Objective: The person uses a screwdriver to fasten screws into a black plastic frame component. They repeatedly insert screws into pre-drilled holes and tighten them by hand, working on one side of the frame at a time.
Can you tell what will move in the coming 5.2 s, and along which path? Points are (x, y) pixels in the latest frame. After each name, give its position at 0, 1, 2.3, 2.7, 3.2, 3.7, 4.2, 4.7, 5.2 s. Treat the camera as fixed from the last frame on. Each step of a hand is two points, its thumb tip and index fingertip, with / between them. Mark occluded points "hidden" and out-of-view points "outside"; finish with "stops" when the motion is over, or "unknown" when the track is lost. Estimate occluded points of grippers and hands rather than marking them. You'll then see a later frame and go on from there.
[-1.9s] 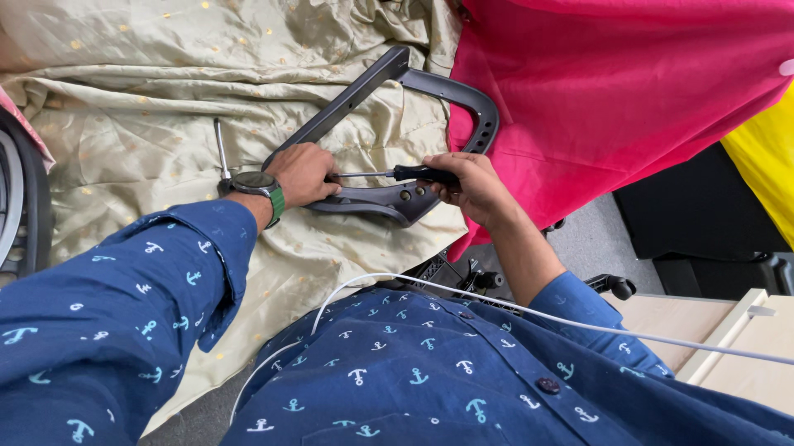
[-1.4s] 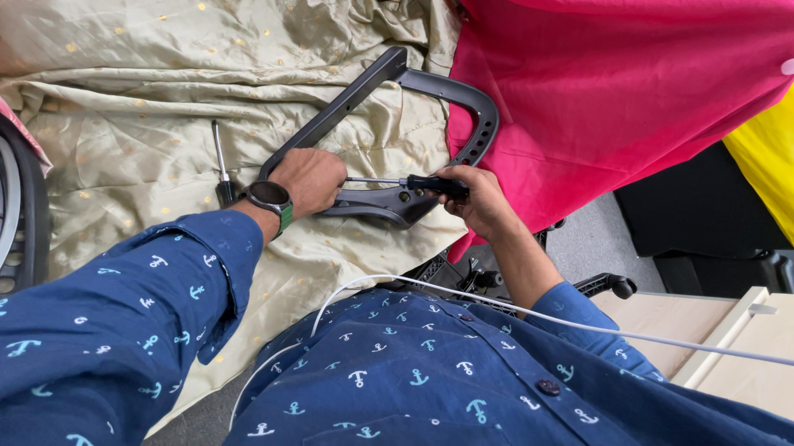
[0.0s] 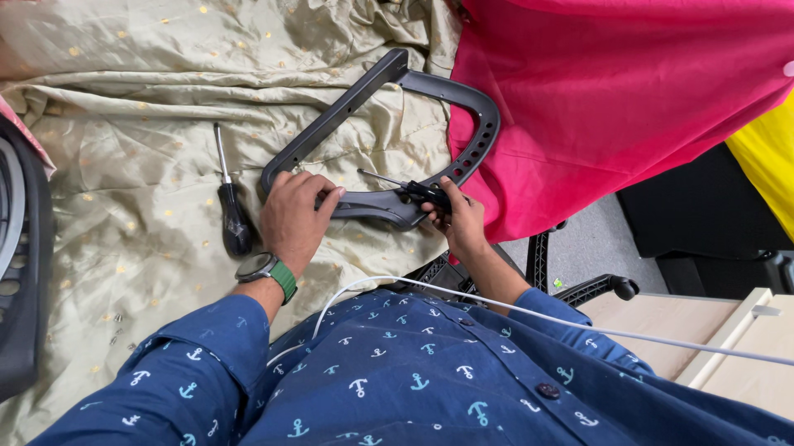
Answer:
black plastic armrest frame: (386, 142) (381, 141) (344, 154) (344, 160) (344, 159) (343, 161) (346, 160) (347, 160) (348, 151)
black-handled screwdriver: (411, 190) (406, 185) (334, 186) (331, 189) (331, 186) (329, 186) (331, 184) (350, 190) (463, 168)
left hand: (342, 191)/(330, 197) (308, 211)/(305, 202) (154, 289)/(149, 282) (97, 342)/(92, 334) (106, 385)/(74, 374) (93, 355)/(76, 346) (103, 330)/(82, 317) (207, 208)/(188, 191) (411, 216)/(391, 186)
right hand: (447, 181)/(435, 192) (440, 175)/(436, 191) (371, 170)/(366, 187) (364, 172)/(361, 190) (364, 170)/(362, 188) (360, 171)/(359, 190) (364, 170)/(361, 187) (387, 170)/(380, 190) (510, 147)/(491, 177)

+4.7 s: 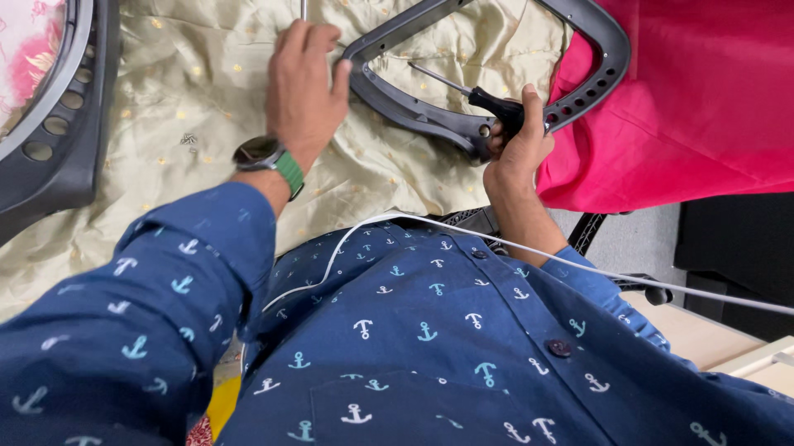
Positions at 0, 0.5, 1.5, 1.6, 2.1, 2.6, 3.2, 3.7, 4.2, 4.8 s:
black plastic armrest frame: (490, 62) (485, 56) (455, 29) (447, 25) (425, 25) (432, 30) (425, 29) (423, 29) stops
black-handled screwdriver: (479, 98) (591, 118) (592, 125) (592, 123) (603, 101) (637, 101) (621, 74) (610, 69) (616, 83) (625, 78)
left hand: (342, 63)/(334, 34) (523, 150)/(514, 112) (483, 156)/(511, 119) (466, 153)/(498, 119) (428, 158)/(441, 120) (527, 144)/(511, 136) (530, 135)/(527, 123) (530, 128)/(526, 127) stops
right hand: (532, 86)/(510, 108) (659, 108)/(620, 137) (654, 112)/(621, 140) (661, 102)/(623, 127) (680, 56)/(641, 90) (684, 47)/(665, 79) (632, 28)/(642, 62) (604, 39)/(629, 22) (607, 53)/(671, 29) (631, 49)/(668, 24)

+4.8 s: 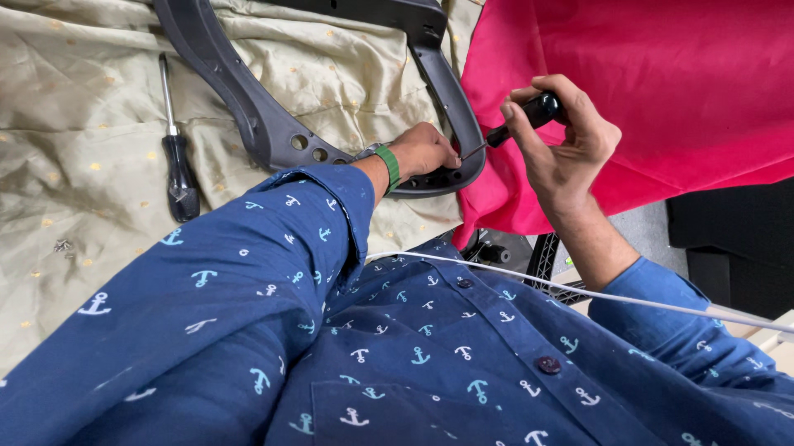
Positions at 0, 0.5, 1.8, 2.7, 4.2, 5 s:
black-handled screwdriver: (510, 128) (495, 133) (502, 141) (503, 144) (498, 130) (497, 134)
right hand: (509, 101)/(534, 77) (493, 119)/(500, 82) (477, 144)/(504, 112) (517, 143)/(523, 107) (505, 119)/(531, 72) (496, 128)/(520, 90)

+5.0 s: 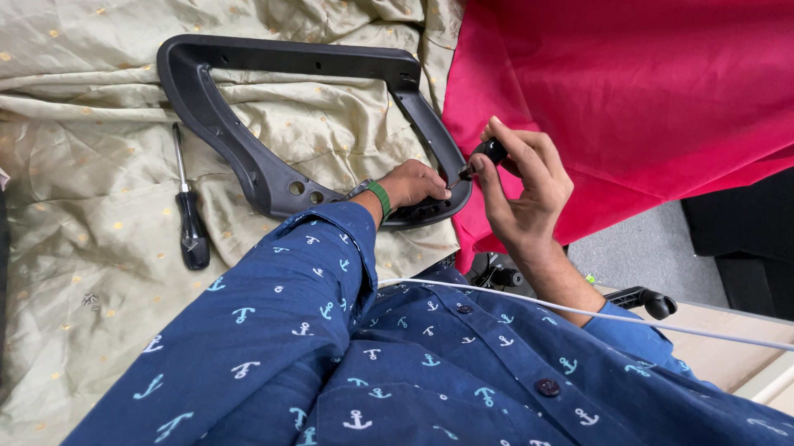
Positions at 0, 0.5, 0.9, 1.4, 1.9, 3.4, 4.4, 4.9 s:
right hand: (476, 157)/(492, 123) (478, 147)/(496, 123) (483, 163)/(482, 136) (488, 152)/(487, 123) (487, 161)/(490, 129) (483, 149)/(495, 119) (479, 148)/(490, 122) (476, 154)/(487, 119)

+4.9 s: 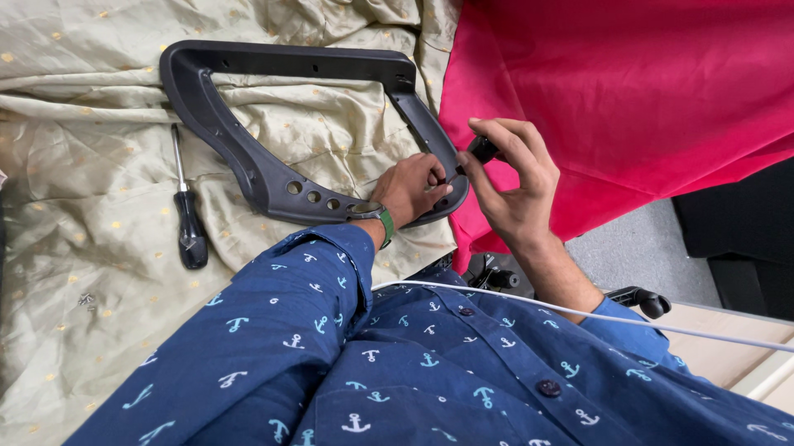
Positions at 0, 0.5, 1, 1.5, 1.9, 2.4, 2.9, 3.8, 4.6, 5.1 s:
black plastic armrest frame: (318, 126) (316, 127) (316, 128) (327, 136) (311, 146) (318, 144) (322, 144) (321, 145) (330, 126) (329, 126)
black-handled screwdriver: (471, 157) (506, 149) (529, 144) (479, 136) (408, 146) (363, 170) (352, 163) (422, 133) (496, 111) (472, 92)
small metal screw: (423, 136) (423, 136) (423, 136) (423, 136) hidden hidden hidden hidden (440, 148) (430, 133)
left hand: (450, 190)/(439, 178) (448, 185)/(443, 175) (446, 180)/(437, 176) (392, 150)/(391, 149) (253, 171)/(249, 171) (73, 258)/(68, 264) (60, 305)/(50, 303) (276, 156)/(271, 162) (436, 139)/(433, 135) (436, 140)/(434, 135)
right hand: (465, 156)/(474, 121) (523, 130)/(550, 96) (567, 125)/(600, 98) (518, 147)/(497, 157) (414, 175)/(400, 166) (360, 203)/(360, 194) (347, 194)/(350, 186) (436, 148)/(424, 138) (495, 99)/(535, 69) (468, 82)/(504, 49)

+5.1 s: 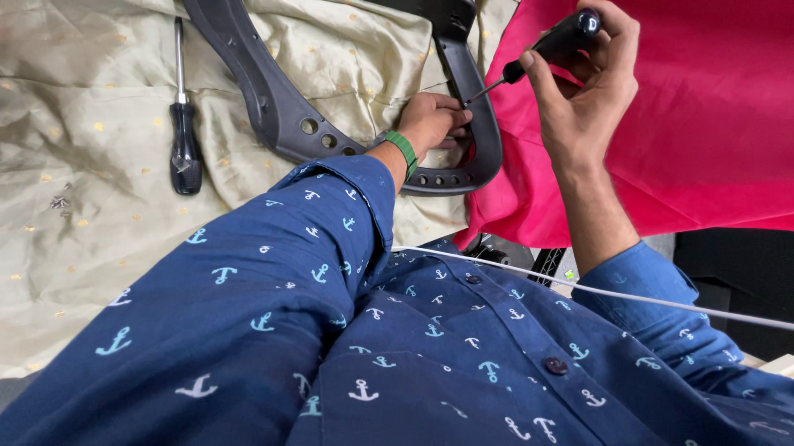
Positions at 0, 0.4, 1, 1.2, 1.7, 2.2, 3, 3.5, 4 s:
black-handled screwdriver: (528, 63) (518, 66) (502, 70) (500, 68) (483, 80) (492, 81) stops
small metal screw: (466, 103) (464, 108) (461, 108) (461, 109) (454, 112) stops
right hand: (526, 50)/(582, 17) (513, 60)/(565, 25) (497, 72)/(525, 23) (490, 66)/(515, 19) (473, 65)/(491, 34) (492, 58)/(507, 15) (492, 48)/(514, 16) (500, 59)/(506, 20) (489, 59)/(508, 13)

